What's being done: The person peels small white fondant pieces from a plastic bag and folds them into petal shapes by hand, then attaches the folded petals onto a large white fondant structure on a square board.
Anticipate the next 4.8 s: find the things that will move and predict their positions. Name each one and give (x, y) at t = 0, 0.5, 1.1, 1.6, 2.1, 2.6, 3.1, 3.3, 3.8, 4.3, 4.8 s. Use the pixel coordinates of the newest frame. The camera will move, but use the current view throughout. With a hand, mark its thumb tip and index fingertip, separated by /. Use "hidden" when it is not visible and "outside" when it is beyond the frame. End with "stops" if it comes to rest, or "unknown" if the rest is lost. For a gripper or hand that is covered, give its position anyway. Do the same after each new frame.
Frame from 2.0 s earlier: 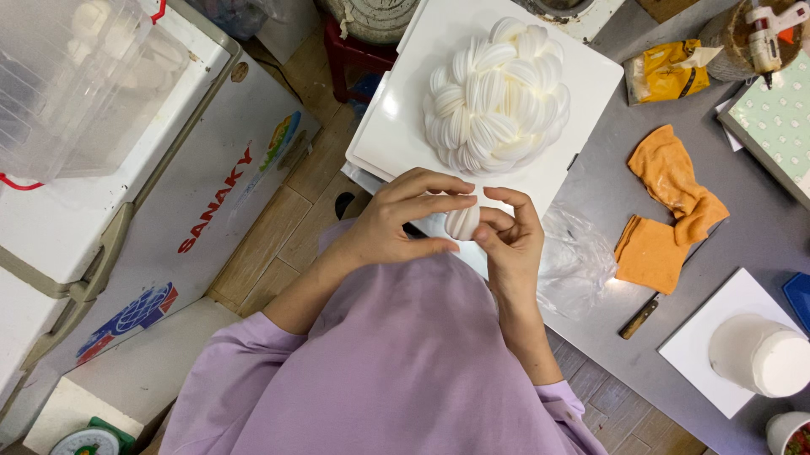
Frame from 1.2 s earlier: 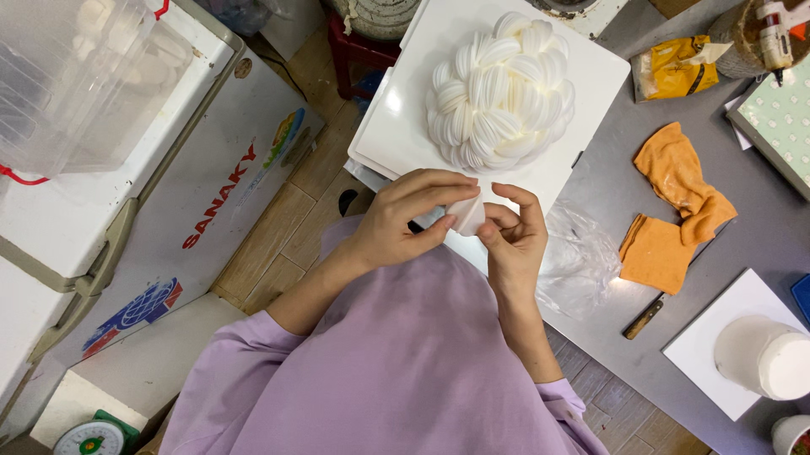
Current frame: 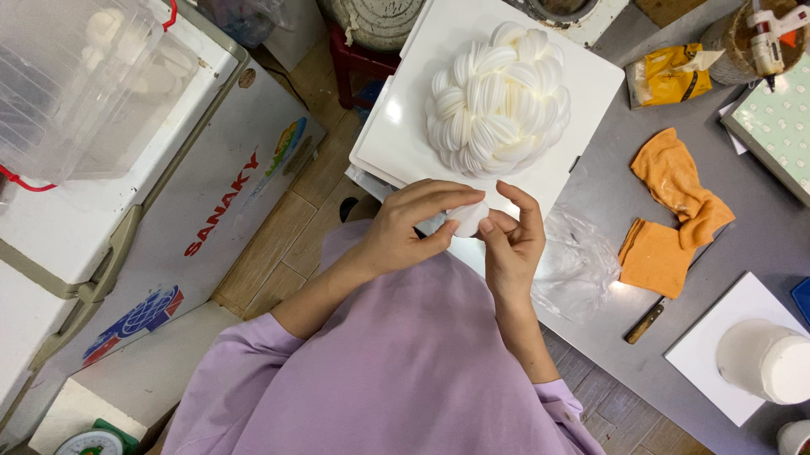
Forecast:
folded white fondant petal: (467, 219) (465, 216) (406, 180) (421, 193) (431, 212) (414, 198) (418, 194) (412, 183) (401, 169) stops
clear plastic bag of fondant pieces: (573, 263) (573, 263) (573, 263) (624, 217) (613, 227) stops
square white board with fondant structure: (492, 104) (492, 104) (492, 104) (492, 104) (497, 101) (494, 104) (505, 93) (502, 93) (514, 96) (506, 100) (520, 99)
left hand: (460, 225)/(480, 195) (455, 238)/(471, 191) (410, 206)/(407, 154) (419, 213)/(420, 170) (429, 233)/(435, 193) (413, 217)/(419, 180) (412, 213)/(422, 177) (411, 201)/(416, 166) (400, 188)/(401, 148) (398, 189)/(398, 148) (398, 189)/(396, 143)
right hand: (484, 219)/(502, 183) (481, 222)/(490, 177) (582, 245)/(595, 232) (637, 246)/(686, 231) (548, 214)/(553, 196) (477, 226)/(483, 213) (419, 235)/(420, 210) (407, 246)/(404, 219) (376, 229)/(372, 207) (366, 191)/(394, 118) (388, 214)/(387, 203)

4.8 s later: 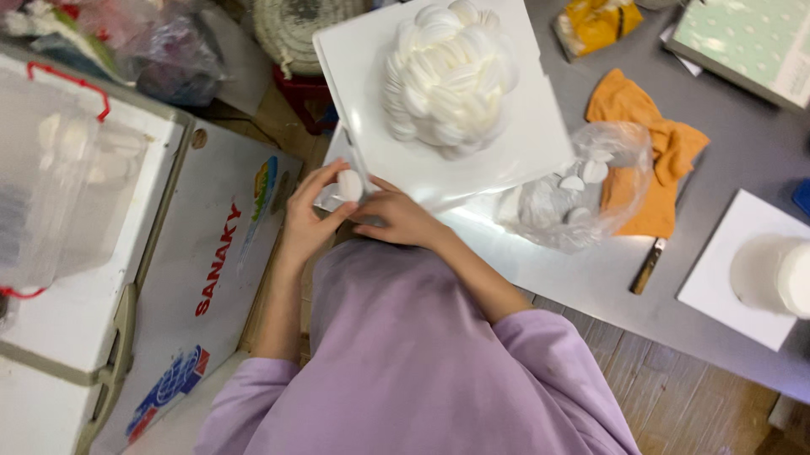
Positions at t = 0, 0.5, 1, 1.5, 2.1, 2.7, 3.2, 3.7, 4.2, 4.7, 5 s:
folded white fondant petal: (349, 186) (425, 218) (429, 220) (432, 214) (414, 209) (393, 210) (343, 258) (284, 312) (281, 334) (324, 290) (364, 251)
square white board with fondant structure: (448, 87) (439, 114) stops
left hand: (357, 206)/(342, 163) (421, 236)/(426, 197) (430, 240)/(427, 206) (428, 230)/(429, 198) (413, 228)/(408, 198) (386, 219)/(387, 188) (332, 259)/(328, 240) (263, 340)/(248, 313) (274, 349)/(267, 319) (316, 294)/(304, 270) (351, 278)/(342, 243)
right hand: (359, 232)/(355, 221) (440, 210)/(440, 205) (432, 229)/(434, 207) (441, 218)/(440, 200) (420, 220)/(423, 186) (406, 219)/(407, 193) (360, 261)/(358, 237) (308, 311)/(308, 285) (290, 350)/(297, 312) (346, 294)/(349, 270) (383, 251)/(378, 235)

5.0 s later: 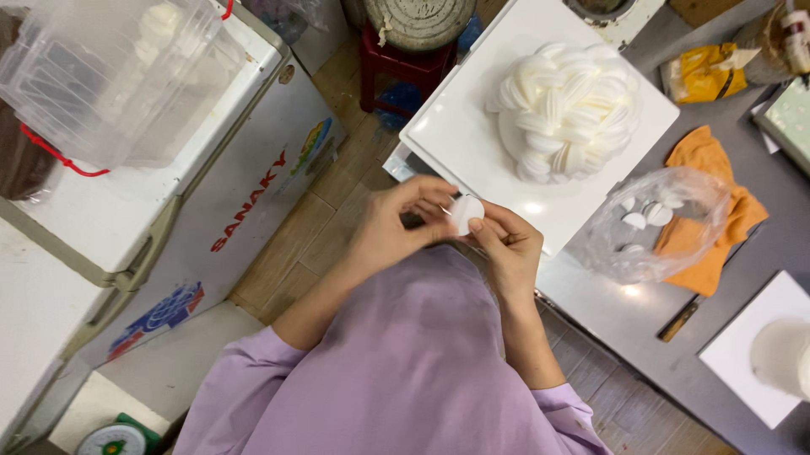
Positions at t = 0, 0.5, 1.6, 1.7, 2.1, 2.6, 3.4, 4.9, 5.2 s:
folded white fondant petal: (464, 214) (467, 179) (449, 171) (456, 169) (467, 171) (463, 172) (504, 143) (515, 140) (526, 140)
left hand: (455, 233)/(456, 196) (471, 193)/(467, 167) (457, 188)/(448, 148) (463, 186)/(454, 149) (479, 189)/(472, 154) (480, 186)/(472, 155) (506, 152)/(497, 130) (518, 156)/(503, 132) (526, 154)/(516, 136)
right hand: (475, 220)/(472, 204) (468, 209)/(477, 166) (552, 160)/(567, 141) (542, 156)/(560, 128) (532, 140)/(548, 110) (519, 148)/(519, 125) (523, 139)/(524, 112) (560, 119)/(554, 100) (649, 140)/(652, 128)

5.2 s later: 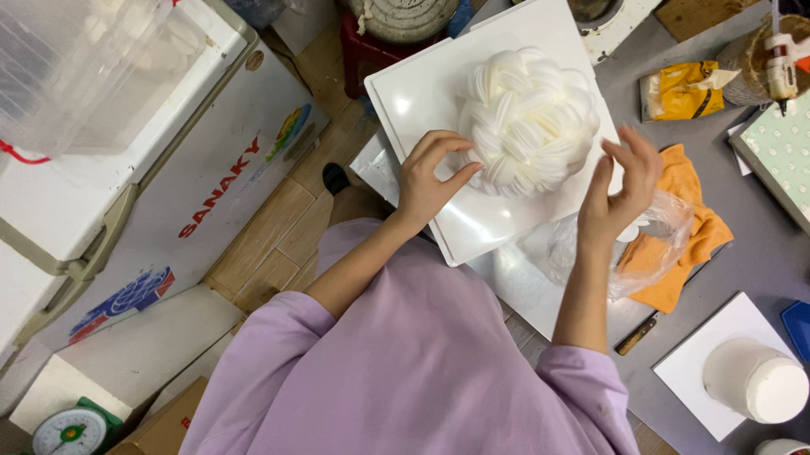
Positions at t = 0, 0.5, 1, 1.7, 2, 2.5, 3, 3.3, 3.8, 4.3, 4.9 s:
square white board with fondant structure: (519, 125) (519, 125) (502, 122) (508, 110) stops
small white fondant piece: hidden hidden hidden hidden hidden hidden hidden (626, 224) (527, 229) hidden hidden
left hand: (479, 164)/(468, 145) (450, 163)/(450, 138) (419, 160)/(417, 138) (461, 97)/(464, 68) (466, 90)/(473, 59) (425, 133)/(426, 103) (428, 201)/(435, 178) (450, 210)/(461, 191) (524, 234)/(550, 218) (425, 219)/(423, 216) (432, 229)/(435, 215)
right hand: (601, 157)/(604, 145) (532, 204)/(554, 186) (511, 212)/(526, 191) (504, 216)/(513, 201) (503, 215)/(511, 200) (615, 235)/(625, 230) (579, 215)/(597, 210) (617, 228)/(627, 229) (535, 244)/(542, 225) (502, 255)/(504, 255) (585, 250)/(585, 249)

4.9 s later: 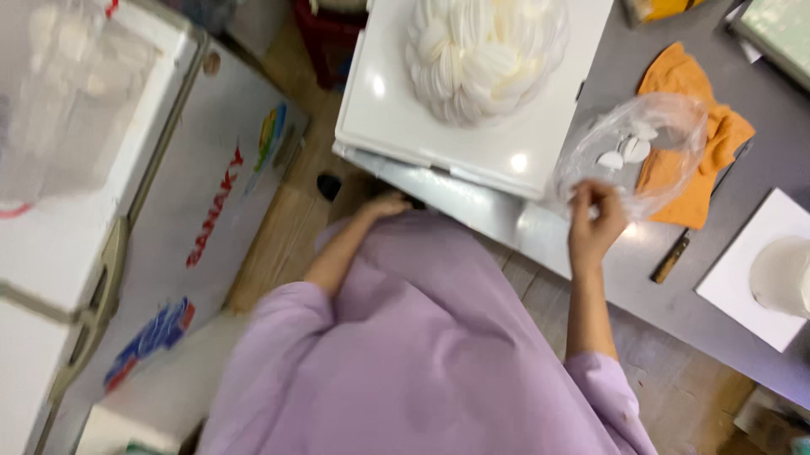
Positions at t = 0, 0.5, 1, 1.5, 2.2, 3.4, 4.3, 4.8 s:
small white fondant piece: hidden hidden hidden (370, 241) (370, 241) (439, 211) (349, 254) (348, 230)
left hand: (425, 207)/(426, 193) (450, 207)/(441, 192) (414, 216)/(419, 211) (239, 246)/(249, 242) (333, 189)/(313, 149) (269, 162)/(261, 158) (348, 275)/(350, 240) (323, 301)/(313, 286)
right hand: (582, 187)/(581, 186) (533, 202)/(540, 195) (457, 260)/(460, 256) (380, 321)/(390, 316) (355, 289)/(366, 282) (433, 209)/(454, 213) (335, 256)/(343, 249) (392, 313)/(407, 310)

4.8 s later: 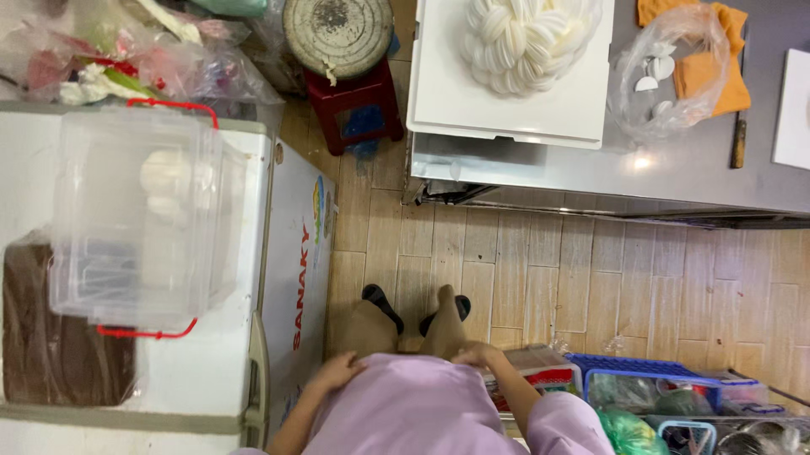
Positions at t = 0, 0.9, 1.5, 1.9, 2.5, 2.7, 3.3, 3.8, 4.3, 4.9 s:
small white fondant piece: (412, 287) (452, 196) (498, 157) (511, 168) (524, 145) (530, 147) (521, 155) (536, 155) (531, 141) (515, 156)
left hand: (375, 362)/(359, 347) (449, 227)/(446, 173) (485, 168)/(490, 132) (497, 177)/(493, 172) (518, 156)/(515, 119) (519, 167)/(517, 131) (506, 168)/(498, 124) (535, 178)/(537, 139) (511, 154)/(522, 130) (526, 180)/(516, 140)
right hand: (445, 368)/(457, 364) (452, 215)/(435, 194) (502, 179)/(483, 162) (523, 175)/(516, 170) (515, 170)/(520, 141) (517, 181)/(528, 146) (523, 176)/(526, 151) (534, 185)/(535, 155) (517, 174)/(522, 152) (523, 180)/(519, 153)

